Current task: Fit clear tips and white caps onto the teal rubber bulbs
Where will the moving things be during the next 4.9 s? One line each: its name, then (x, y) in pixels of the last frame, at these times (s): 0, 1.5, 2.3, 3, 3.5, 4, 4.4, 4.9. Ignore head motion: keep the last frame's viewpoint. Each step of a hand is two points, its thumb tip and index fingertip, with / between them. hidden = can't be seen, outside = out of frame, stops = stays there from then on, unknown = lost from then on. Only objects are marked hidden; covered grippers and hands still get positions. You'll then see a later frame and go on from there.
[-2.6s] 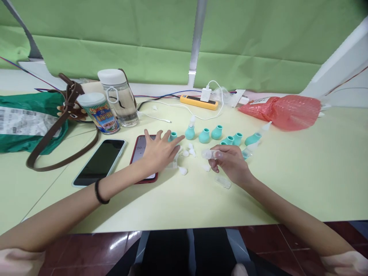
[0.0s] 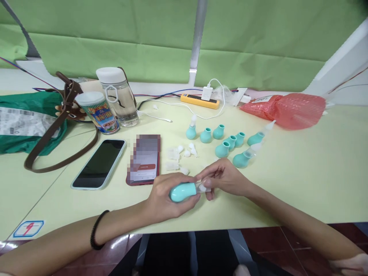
teal rubber bulb: (183, 192) (173, 174) (174, 178) (175, 180) (189, 146) (176, 135) stops
clear plastic tip: (202, 186) (190, 168) (194, 175) (194, 175) (195, 130) (177, 126) stops
clear plastic tip: hidden hidden hidden hidden (220, 162) (220, 162) (220, 162) (207, 166)
white cone cap: hidden hidden (203, 174) (202, 174) (199, 122) (178, 121) stops
left hand: (198, 197)/(200, 185) (191, 174)/(187, 166) (193, 182)/(191, 175) (194, 184)/(191, 174) (179, 172)/(181, 166) (187, 186)/(190, 189) (188, 183)/(189, 191) (189, 187)/(190, 193)
right hand: (199, 183)/(194, 182) (200, 165)/(190, 161) (210, 176)/(201, 177) (207, 176)/(199, 176) (204, 113)/(201, 124) (181, 117)/(183, 123) (189, 127)/(186, 129) (224, 161)/(218, 165)

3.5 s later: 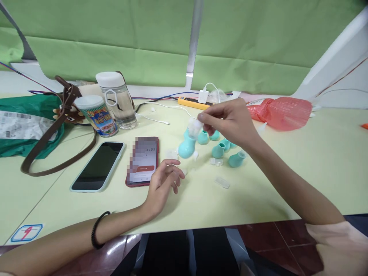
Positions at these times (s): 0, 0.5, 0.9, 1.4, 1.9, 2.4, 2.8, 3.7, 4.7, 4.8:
teal rubber bulb: (187, 147) (174, 137) stops
teal rubber bulb: (203, 138) (203, 138) (203, 138) (203, 138) (203, 138) (203, 138) (202, 137) (202, 152) (205, 170) (205, 170)
clear plastic tip: (192, 133) (175, 128) stops
clear plastic tip: (216, 162) (216, 162) (216, 162) (204, 166) (190, 171) (184, 169) (185, 169) (181, 167) (187, 171) (186, 173)
white cone cap: (196, 125) (176, 124) stops
left hand: (178, 172)/(180, 166) (186, 185)/(188, 189) (186, 183)/(187, 191) (187, 186)/(189, 192) (190, 179)/(189, 162) (180, 167)/(186, 164) (187, 173)/(187, 165) (180, 169)/(179, 165) (186, 178)/(188, 169) (186, 180)/(188, 170)
right hand: (200, 117)/(198, 127) (179, 119)/(181, 125) (186, 129)/(184, 131) (220, 161)/(214, 165) (193, 171)/(189, 164) (203, 149)/(195, 147) (206, 141)/(202, 129) (201, 154)/(203, 147) (194, 181)/(195, 172) (194, 183)/(195, 174)

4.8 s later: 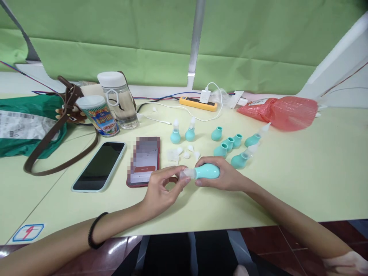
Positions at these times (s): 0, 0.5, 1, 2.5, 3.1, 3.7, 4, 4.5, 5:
teal rubber bulb: (208, 172) (207, 174) (200, 171) (177, 192) (177, 191) (177, 190) (176, 187) (177, 191) (176, 194)
clear plastic tip: (187, 174) (191, 179) (178, 164) (191, 177) (191, 176) (191, 179) (189, 181) (190, 185) (190, 186)
white cone cap: (197, 155) (197, 155) hidden (202, 158) (199, 170) (199, 175) (198, 177) (197, 182) (198, 182)
left hand: (188, 182)/(190, 171) (190, 186)/(195, 175) (184, 169)/(185, 168) (195, 183)/(195, 182) (194, 183)/(195, 185) (195, 186)/(199, 181) (195, 188)/(198, 184) (194, 191)/(197, 185) (192, 193)/(198, 180)
right hand: (196, 184)/(197, 175) (197, 188)/(196, 181) (201, 177)/(194, 165) (206, 160)/(201, 158) (203, 171)/(201, 168) (204, 177)/(200, 173) (201, 184)/(195, 176) (202, 191)/(198, 183) (202, 195)/(201, 189)

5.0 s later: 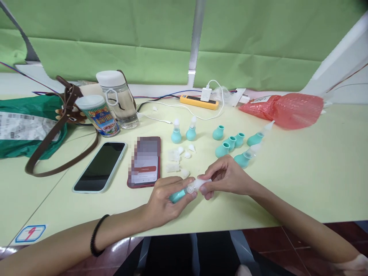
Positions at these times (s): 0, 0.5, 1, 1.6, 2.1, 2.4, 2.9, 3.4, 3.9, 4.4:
teal rubber bulb: (178, 196) (179, 196) (211, 139) stops
clear plastic tip: (191, 187) (193, 186) (213, 130) stops
clear plastic tip: (228, 185) (228, 185) (228, 185) (228, 185) (223, 182) (196, 177) (190, 186) (190, 183) (192, 179) (188, 181)
white cone cap: (200, 183) (201, 182) (215, 125) stops
left hand: (194, 194)/(199, 181) (195, 196)/(199, 175) (188, 188)/(196, 186) (188, 192)/(194, 195) (187, 194)/(193, 196) (197, 188)/(191, 174) (193, 188)/(189, 185) (195, 187)/(194, 178) (194, 183)/(190, 172) (194, 184)/(190, 173)
right hand: (204, 197)/(203, 190) (206, 183)/(199, 177) (217, 122)/(219, 133) (208, 147)/(206, 151) (226, 182)/(226, 184) (197, 181)/(191, 172) (201, 171)/(198, 172) (199, 183)/(193, 181) (197, 186)/(192, 175) (197, 187)/(189, 178)

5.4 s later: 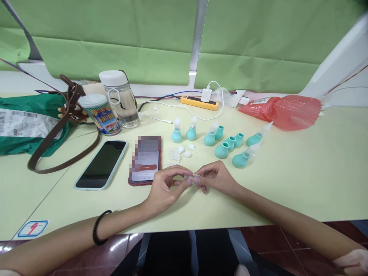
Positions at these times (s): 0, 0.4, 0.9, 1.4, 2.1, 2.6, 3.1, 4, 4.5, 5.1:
teal rubber bulb: (222, 151) (222, 151) (222, 151) (222, 151) (222, 151) (219, 151) (205, 157) (208, 178) (206, 179) (208, 182)
left hand: (194, 182)/(195, 178) (194, 181)/(195, 178) (191, 179)/(194, 178) (191, 180)/(195, 179) (194, 182)/(193, 174) (195, 185)/(195, 177) (194, 184)/(194, 176) (192, 175)/(190, 171) (196, 182)/(195, 174) (194, 189)/(197, 176)
right hand: (195, 185)/(193, 182) (196, 185)/(193, 180) (196, 185)/(195, 183) (195, 184)/(195, 184) (206, 164)/(203, 164) (218, 152)/(212, 144) (211, 160)/(204, 156) (207, 183)/(199, 174) (203, 182)/(198, 179) (201, 196)/(199, 191)

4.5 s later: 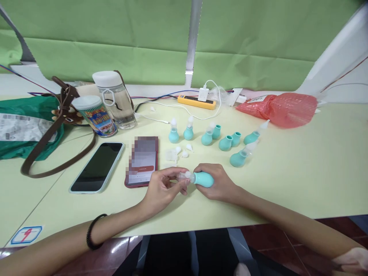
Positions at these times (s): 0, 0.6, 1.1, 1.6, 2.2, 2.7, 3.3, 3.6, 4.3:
teal rubber bulb: (204, 179) (205, 182) (216, 166) (214, 175) (212, 178) (209, 179) (208, 180) (209, 178) (207, 152)
clear plastic tip: (185, 177) (189, 181) (205, 154) (199, 174) (198, 179) (197, 180) (196, 180) (196, 176) (212, 143)
white cone cap: hidden hidden hidden (185, 172) (188, 177) (189, 179) (187, 180) (186, 174) (214, 139)
left hand: (193, 182)/(192, 174) (191, 190)/(194, 176) (179, 175)/(188, 165) (187, 178)/(186, 170) (189, 183)/(191, 175) (188, 184)/(190, 178) (190, 187)/(192, 180) (188, 179)/(189, 168) (172, 170)/(179, 167)
right hand: (200, 182)/(196, 179) (199, 197)/(197, 192) (204, 164)/(201, 163) (207, 178)/(200, 174) (205, 177)/(201, 174) (204, 178)/(203, 177) (200, 181)/(200, 179) (198, 178)/(196, 171) (211, 148)/(213, 139)

